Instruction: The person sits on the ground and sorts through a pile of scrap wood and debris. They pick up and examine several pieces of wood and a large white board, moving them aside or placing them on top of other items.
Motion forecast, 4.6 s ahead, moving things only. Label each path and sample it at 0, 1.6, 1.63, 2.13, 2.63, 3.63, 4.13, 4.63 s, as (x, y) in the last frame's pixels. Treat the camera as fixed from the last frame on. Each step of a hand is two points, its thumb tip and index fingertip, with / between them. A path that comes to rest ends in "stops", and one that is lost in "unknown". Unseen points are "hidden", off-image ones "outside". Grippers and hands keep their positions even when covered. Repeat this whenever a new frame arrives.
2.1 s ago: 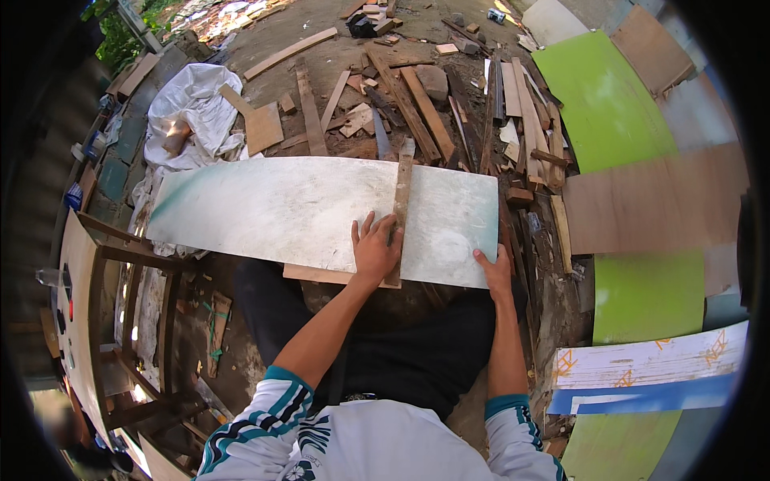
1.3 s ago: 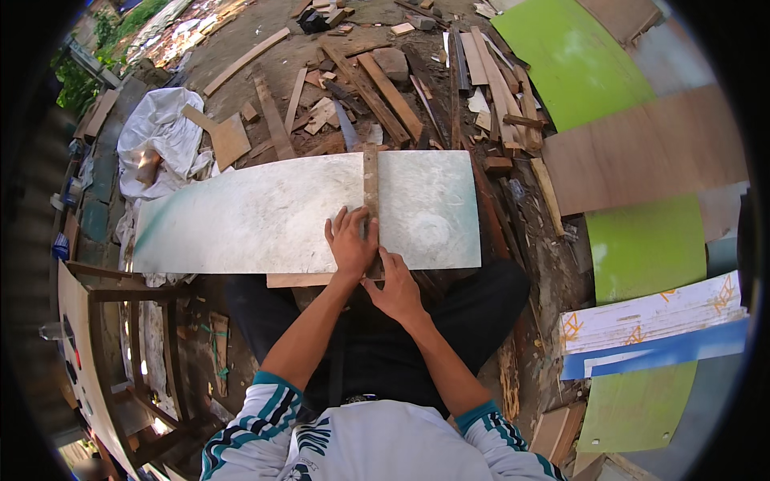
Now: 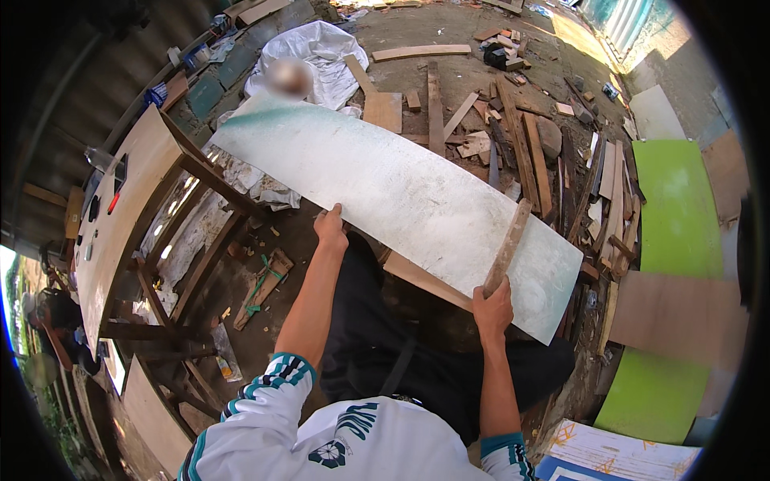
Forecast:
large white board with teal ends: (399, 198) (399, 221) (399, 220) (422, 218) (423, 220) (431, 224) (428, 219) (425, 219)
narrow brown wooden strip: (507, 250) (493, 256) (494, 255) (498, 251) (498, 255) (497, 265) stops
left hand: (338, 202)/(336, 203) (294, 209)/(294, 210) (295, 208)/(294, 209) (424, 210)/(407, 189) (499, 215)/(500, 197) (500, 218)/(502, 201) (505, 251)/(516, 225) (509, 248)/(516, 223)
right hand: (482, 288)/(506, 276) (467, 296)/(495, 281) (467, 295)/(496, 279) (468, 295)/(498, 280) (470, 295)/(500, 281) (496, 307)/(525, 306) (520, 307)/(542, 302) (526, 303)/(548, 296)

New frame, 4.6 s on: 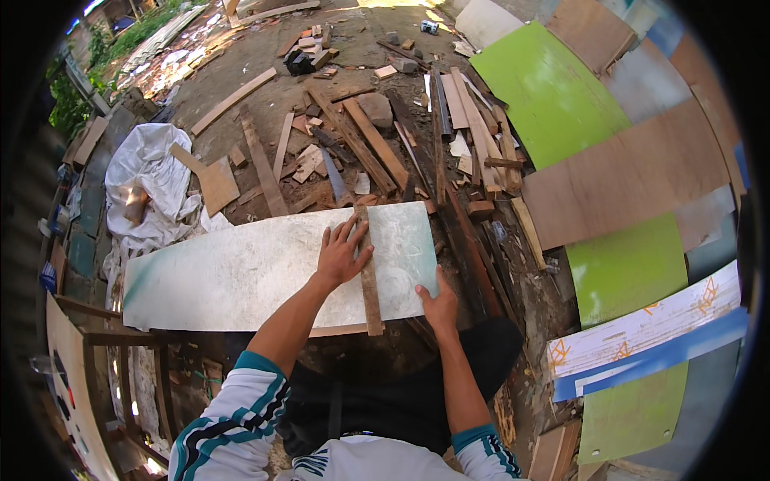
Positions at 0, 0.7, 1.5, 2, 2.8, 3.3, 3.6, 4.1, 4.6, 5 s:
narrow brown wooden strip: (367, 269) (367, 269) (367, 270) (372, 268) (380, 264) (381, 263) (381, 263) (378, 263) stops
hand saw with wooden handle: (336, 180) (336, 180) (336, 180) (336, 180) (339, 178) (337, 179) (348, 167) (373, 158) (371, 157) (386, 175)
left hand: (370, 250)/(364, 222) (368, 248)/(363, 226) (367, 245)/(364, 224) (377, 249)/(369, 223) (386, 262)/(379, 228) (385, 262)/(377, 226) (386, 262)/(378, 225) (380, 257)/(373, 223) stops
right hand: (420, 287)/(440, 266) (362, 316)/(381, 294) (362, 317)/(382, 301) (368, 317)/(390, 297) (367, 213)/(361, 207) (364, 227)/(352, 219) (366, 209)/(374, 202) (412, 182)/(415, 174) (406, 179)/(417, 169) (408, 190)/(422, 186)

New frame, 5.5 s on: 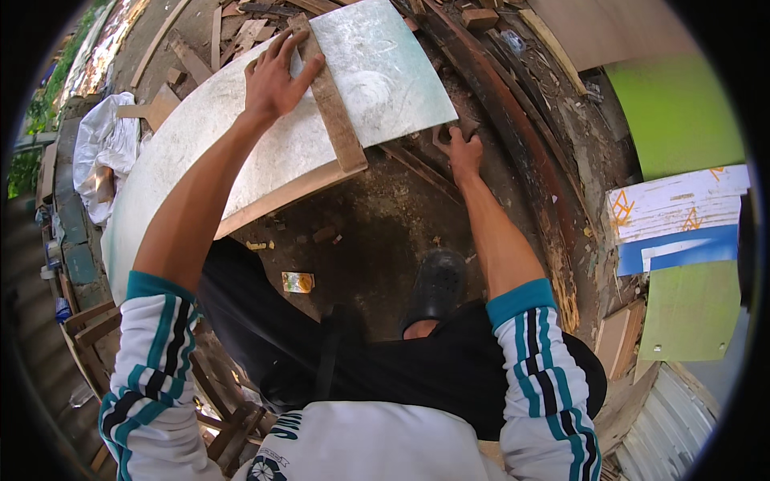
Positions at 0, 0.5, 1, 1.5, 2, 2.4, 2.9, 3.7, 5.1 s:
narrow brown wooden strip: (327, 96) (319, 90) (336, 96) (330, 101) (327, 119) (328, 120) (326, 124) stops
hand saw with wooden handle: (443, 132) (427, 162) (427, 162) (427, 162) (427, 162) (427, 162) (427, 162) (435, 103) outside
left hand: (318, 64)/(297, 33) (312, 56)/(295, 27) (324, 60)/(303, 33) (318, 72)/(297, 38) (319, 89)/(300, 55) (318, 91)/(300, 57) (318, 87)/(301, 67) (310, 84)/(306, 75) (329, 116)/(315, 92)
right hand: (449, 127)/(456, 135) (399, 190)/(407, 175) (298, 194)/(298, 180) (295, 191)/(307, 182) (297, 211)/(308, 201) (411, 190)/(421, 187) (484, 180)/(513, 189) (453, 167)/(475, 165) (326, 63)/(329, 54)

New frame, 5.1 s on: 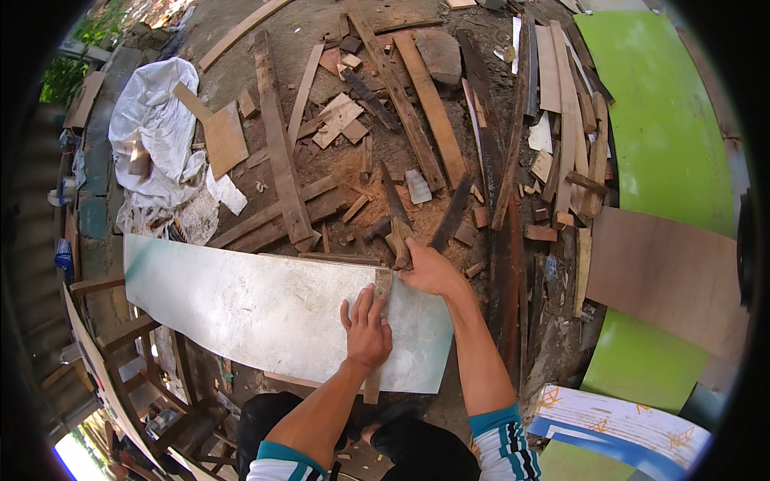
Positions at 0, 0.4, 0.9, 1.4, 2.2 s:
narrow brown wooden strip: (378, 337) (385, 334) (393, 332) (374, 333) (370, 337)
hand saw with wooden handle: (396, 210) (392, 212) (399, 238) (400, 241) (415, 216)
left hand: (383, 322)/(382, 299) (391, 322)/(390, 298) (396, 316)/(399, 294) (377, 314)/(378, 293) (375, 316)/(371, 293)
right hand: (402, 274)/(408, 253) (410, 277)/(410, 257) (418, 273)/(415, 255) (394, 272)/(394, 252) (390, 275)/(395, 258)

